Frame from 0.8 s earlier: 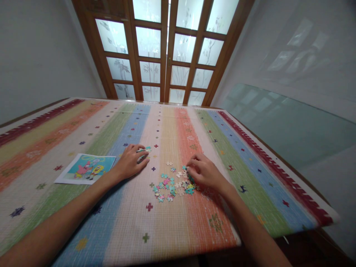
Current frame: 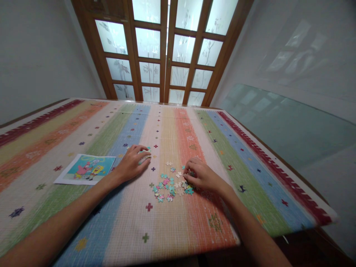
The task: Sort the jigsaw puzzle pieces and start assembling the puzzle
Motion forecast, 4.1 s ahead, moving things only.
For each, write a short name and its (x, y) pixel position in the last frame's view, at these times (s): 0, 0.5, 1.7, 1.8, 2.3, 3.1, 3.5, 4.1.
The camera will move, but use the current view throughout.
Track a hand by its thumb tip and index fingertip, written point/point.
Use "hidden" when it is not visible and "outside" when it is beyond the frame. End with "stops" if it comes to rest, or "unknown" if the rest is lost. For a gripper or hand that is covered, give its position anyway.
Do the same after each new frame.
cream and green puzzle piece: (184, 174) (173, 175) (147, 158) (147, 160) (144, 163) hidden hidden hidden
turquoise puzzle piece: hidden hidden (178, 175) (179, 175) (179, 177) (168, 183) stops
left hand: (149, 159)/(151, 156) (170, 184)/(173, 174) (145, 160)/(148, 161) (145, 161)/(147, 163) (145, 167)/(146, 167) (170, 189)/(168, 188) (169, 188)/(170, 185) (166, 183)/(167, 186)
right hand: (187, 175)/(186, 176) (174, 178)/(176, 175) (181, 174)/(182, 174) (180, 176)/(181, 175) (180, 176)/(182, 176) (170, 186)/(172, 187) (170, 185)/(172, 185) (172, 184)/(171, 183)

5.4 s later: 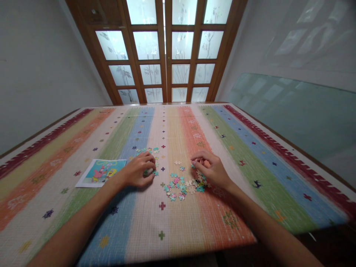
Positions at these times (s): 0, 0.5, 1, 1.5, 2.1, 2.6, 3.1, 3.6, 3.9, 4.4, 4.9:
mint and white puzzle piece: hidden hidden (199, 171) (199, 171) (200, 170) (188, 178) (181, 180) (183, 177) (184, 177) (167, 157) (163, 148)
left hand: (153, 173)/(155, 175) (152, 174)/(154, 174) (162, 171)/(153, 179) (172, 183)/(172, 184) (173, 184)/(175, 183) (180, 184)/(182, 177) (180, 183)/(181, 178) (179, 183)/(184, 179) (180, 183)/(185, 178) (166, 159)/(168, 149) (162, 149)/(165, 141)
right hand: (194, 162)/(192, 163) (207, 158)/(201, 158) (201, 168)/(200, 170) (204, 168)/(201, 169) (201, 171)/(201, 172) (188, 179)/(190, 178) (184, 185)/(183, 181) (182, 179)/(184, 179) (182, 179)/(185, 177) (191, 161)/(194, 163) (197, 155)/(199, 158)

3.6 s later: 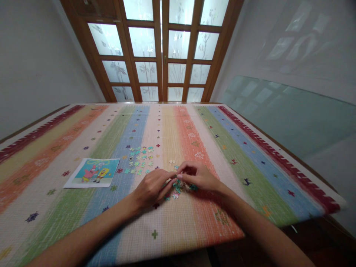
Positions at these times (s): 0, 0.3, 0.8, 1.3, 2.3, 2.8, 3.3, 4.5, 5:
mint and white puzzle piece: (177, 176) (178, 176) (162, 156) (158, 147) (158, 148) stops
teal patterned puzzle piece: hidden hidden hidden hidden hidden hidden (187, 175) (176, 180) (178, 181)
left hand: (173, 182)/(178, 178) (174, 182)/(179, 177) (161, 158)/(162, 148) (157, 148)/(160, 140) (161, 155)/(163, 148) (168, 186)/(171, 184) (172, 188)/(174, 184) (176, 186)/(179, 181) (171, 187)/(179, 183)
right hand: (176, 178)/(178, 178) (176, 178)/(179, 176) (185, 160)/(188, 162) (191, 155)/(194, 157) (195, 164)/(195, 165) (196, 167)/(195, 167) (188, 175)/(188, 176) (179, 183)/(182, 183) (174, 189)/(173, 185)

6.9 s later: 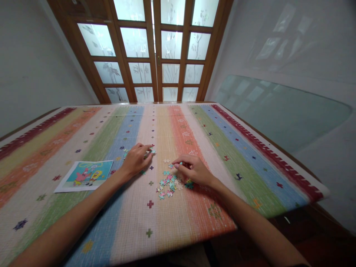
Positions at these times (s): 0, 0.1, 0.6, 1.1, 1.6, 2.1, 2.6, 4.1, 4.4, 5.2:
left hand: (152, 154)/(153, 149) (152, 153)/(153, 149) (148, 153)/(148, 148) (153, 158)/(156, 152) (152, 157)/(154, 152) (151, 157)/(153, 152) (164, 175)/(169, 172) (171, 191)/(175, 182) (170, 190)/(175, 181) (170, 188)/(176, 181)
right hand: (175, 166)/(172, 167) (175, 166)/(173, 167) (176, 166)/(173, 168) (177, 164)/(175, 166) (186, 153)/(184, 156) (186, 156)/(183, 157) (183, 176)/(177, 176) (194, 174)/(188, 177) (193, 177)/(188, 178) (189, 183)/(189, 181)

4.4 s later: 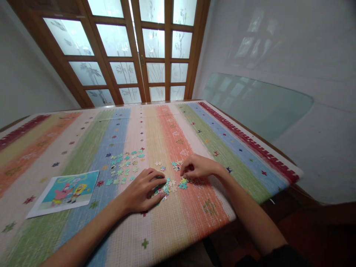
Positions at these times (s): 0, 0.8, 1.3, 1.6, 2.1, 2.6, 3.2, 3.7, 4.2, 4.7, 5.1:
yellow patterned puzzle piece: (184, 180) (182, 179) (173, 177) (167, 178) (165, 175) (165, 175) (169, 172) (176, 171) stops
teal puzzle piece: (183, 186) (183, 186) (183, 186) (183, 186) (183, 186) (183, 186) (183, 186) (183, 186) (184, 188) (168, 185) (140, 157)
left hand: (164, 194)/(169, 184) (163, 192)/(169, 184) (164, 190)/(170, 183) (166, 183)/(168, 184) (163, 178)/(166, 180) (163, 177)/(164, 180) (164, 179)/(167, 183) (162, 177)/(167, 174) (163, 182)/(170, 180) (167, 186)/(169, 189) (137, 157)/(138, 160)
right hand: (186, 176)/(181, 178) (183, 183)/(182, 182) (176, 179)/(174, 176) (168, 184)/(165, 180) (168, 178)/(167, 178) (167, 177)/(167, 178) (173, 172)/(169, 173) (187, 192)/(184, 185) (186, 192)/(184, 186) (169, 192)/(171, 185) (173, 164)/(170, 159)

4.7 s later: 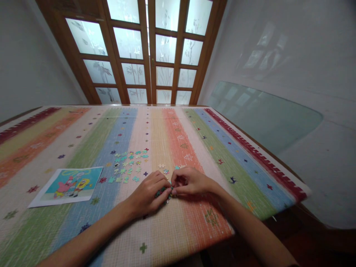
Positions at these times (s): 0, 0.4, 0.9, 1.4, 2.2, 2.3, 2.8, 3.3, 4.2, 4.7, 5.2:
teal puzzle piece: (171, 188) (145, 157) (146, 159) (146, 160) (146, 163) stops
aqua and white puzzle piece: hidden hidden hidden hidden (178, 168) (178, 168) (178, 168) (178, 168) (180, 170) (168, 180) (168, 178)
left hand: (170, 190)/(172, 193) (142, 157)/(142, 160) (145, 159)/(145, 162) (145, 160)/(145, 162) (148, 165)/(150, 166) (151, 168)/(154, 170) (159, 181)/(164, 182) (157, 181)/(160, 186) (158, 180)/(163, 181) (168, 184)/(170, 179) (166, 184)/(170, 178)
right hand: (172, 196)/(174, 189) (177, 168)/(175, 163) (182, 159)/(181, 154) (185, 156)/(185, 153) (183, 168)/(182, 168) (182, 169)/(181, 169) (184, 171)/(180, 174) (188, 174)/(182, 175) (182, 175)/(185, 174) (166, 182)/(172, 179) (167, 181)/(172, 177)

